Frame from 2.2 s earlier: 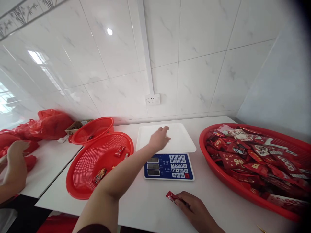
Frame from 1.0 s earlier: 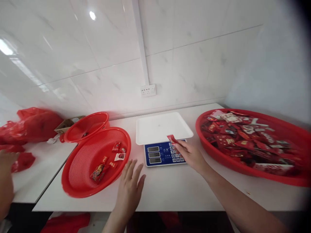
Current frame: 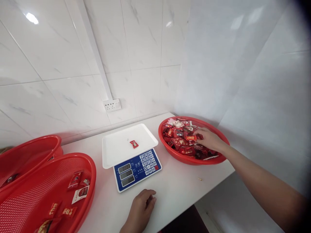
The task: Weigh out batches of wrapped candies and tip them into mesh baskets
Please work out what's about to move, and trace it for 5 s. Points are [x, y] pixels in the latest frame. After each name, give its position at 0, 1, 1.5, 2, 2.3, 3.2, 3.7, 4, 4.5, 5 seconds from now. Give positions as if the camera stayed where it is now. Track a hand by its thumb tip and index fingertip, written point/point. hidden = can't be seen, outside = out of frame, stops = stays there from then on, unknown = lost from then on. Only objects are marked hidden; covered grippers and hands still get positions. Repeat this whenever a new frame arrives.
small red candy: hidden [133, 146] [130, 154] stops
red candy with white lettering: hidden [132, 138] [128, 133] [123, 150] stops
red packet with gold lettering: hidden hidden hidden hidden hidden hidden [181, 134] [142, 143] [129, 148] [129, 148]
right hand: [195, 140]/[193, 136] [128, 144]/[126, 136] [126, 136]/[124, 128] [172, 128]/[171, 119] [192, 141]/[193, 129] [192, 124]/[192, 125] [175, 126]/[174, 127] [138, 137]/[137, 137] [163, 129]/[162, 129] [180, 146]/[177, 141]

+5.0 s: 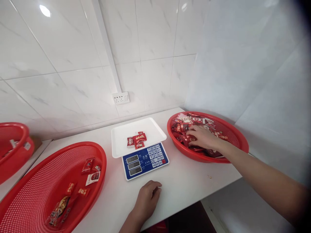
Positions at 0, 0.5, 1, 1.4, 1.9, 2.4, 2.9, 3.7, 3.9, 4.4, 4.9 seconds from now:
large dark red packet with gold print: [187, 138] [164, 132] [145, 137] stops
small orange-red candy: hidden hidden hidden hidden hidden hidden hidden hidden [209, 146] [166, 168] [133, 145]
dark red and black candy packet: hidden hidden hidden hidden hidden hidden hidden hidden hidden [188, 180] [175, 179]
left hand: [159, 189]/[163, 187] [158, 190]/[163, 187] [158, 191]/[163, 187] [159, 191]/[163, 186] [158, 191]/[163, 186] [158, 189]/[162, 186] [158, 188]/[163, 187] [159, 187]/[163, 187] [159, 188]/[163, 187] [163, 178]/[162, 168] [135, 148]/[136, 144]
right hand: [190, 142]/[187, 137] [162, 132]/[162, 132] [162, 138]/[158, 133] [177, 143]/[173, 137] [189, 146]/[185, 142] [190, 138]/[186, 136] [201, 124]/[199, 123] [212, 131]/[211, 132] [205, 148]/[203, 144] [170, 169]/[166, 162] [161, 162]/[159, 158]

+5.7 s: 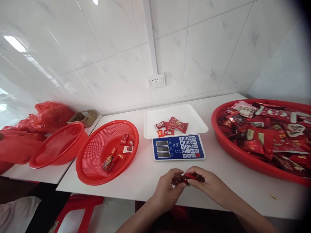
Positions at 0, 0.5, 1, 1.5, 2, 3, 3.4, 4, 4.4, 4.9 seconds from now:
dark red and black candy packet: [184, 179] [183, 184] [183, 184] [184, 182] [184, 182] [181, 185] [184, 185] [181, 186] [185, 187] [184, 187]
left hand: [184, 183]/[184, 173] [183, 186]/[185, 182] [186, 188]/[185, 186] [185, 182]/[182, 183] [184, 183]/[183, 179] [180, 185]/[179, 182] [183, 186]/[182, 182] stops
right hand: [187, 177]/[185, 178] [188, 183]/[191, 186] [188, 181]/[196, 188] [257, 146]/[251, 143] [270, 131]/[262, 126] [265, 122]/[266, 129] [268, 123]/[260, 124] [261, 136]/[244, 129] [272, 131]/[254, 119] [282, 119]/[273, 112]

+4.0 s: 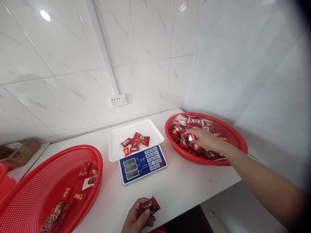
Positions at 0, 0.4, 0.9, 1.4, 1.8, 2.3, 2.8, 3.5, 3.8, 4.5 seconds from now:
dark red and black candy packet: [151, 206] [154, 206] [154, 207] [156, 207] [147, 214] [148, 212] [152, 210] [157, 209] [157, 210] [156, 203]
red and white candy: hidden hidden hidden [176, 130] [134, 136] [124, 135] [124, 135] [131, 137] stops
left hand: [149, 208]/[151, 203] [152, 207]/[153, 202] [151, 208]/[153, 203] [155, 210]/[155, 205] [146, 217]/[147, 212] [147, 212]/[148, 208] [147, 204]/[148, 197] [131, 133]/[130, 130] [133, 133]/[132, 130] [153, 202]/[155, 197]
right hand: [192, 139]/[184, 136] [196, 135]/[187, 128] [199, 126]/[195, 122] [180, 126]/[177, 124] [144, 139]/[140, 135] [162, 188]/[160, 189] [155, 203]/[151, 203] [160, 206]/[156, 207] [161, 207]/[156, 207] [159, 205]/[154, 196]

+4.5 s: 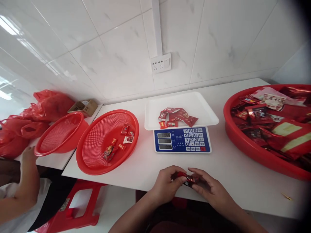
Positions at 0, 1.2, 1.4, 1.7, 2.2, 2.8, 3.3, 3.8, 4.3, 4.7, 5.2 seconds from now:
red mesh basket: [60, 134] [60, 134] [60, 134] [60, 134] [60, 134] [60, 134] [60, 134] [60, 134] [60, 134] [103, 109] [116, 123]
tiny orange-red candy: hidden hidden hidden hidden hidden [162, 120] [155, 121] stops
left hand: [186, 178]/[188, 174] [188, 174]/[185, 173] [188, 174]/[185, 173] [188, 174]/[185, 173] [188, 175]/[186, 174] [187, 176]/[185, 175] [189, 179]/[188, 177] [188, 176]/[188, 173] [142, 136]/[136, 126] [117, 119]/[112, 115] [131, 139]/[126, 130]
right hand: [192, 183]/[186, 172] [272, 130]/[269, 133] [261, 118]/[246, 114] [249, 113]/[241, 116] [247, 112]/[247, 114] [180, 118]/[176, 114] [204, 170]/[199, 168] [189, 177]/[185, 169] stops

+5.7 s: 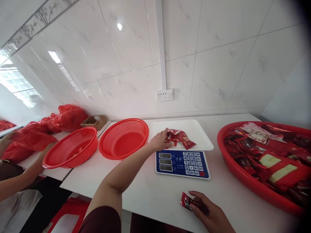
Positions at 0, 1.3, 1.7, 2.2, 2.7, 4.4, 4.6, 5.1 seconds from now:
large dark red packet with gold print: [186, 140] [186, 140] [186, 140] [188, 140] [179, 126] hidden hidden hidden
dark red and black candy packet: [187, 202] [187, 201] [187, 202] [187, 202] [187, 202] [186, 202] [187, 194] [184, 137]
left hand: [174, 145]/[169, 129] [151, 143]/[157, 140] [145, 132]/[147, 127] [193, 142]/[184, 128] [180, 132]/[179, 127] [157, 119]/[157, 120] [144, 123]/[143, 122] [168, 163]/[171, 156]
right hand: [191, 203]/[187, 193] [190, 203]/[186, 196] [190, 203]/[186, 196] [191, 203]/[187, 196] [191, 204]/[187, 197] [191, 203]/[186, 198] [190, 198]/[186, 194] [193, 153]/[195, 137]

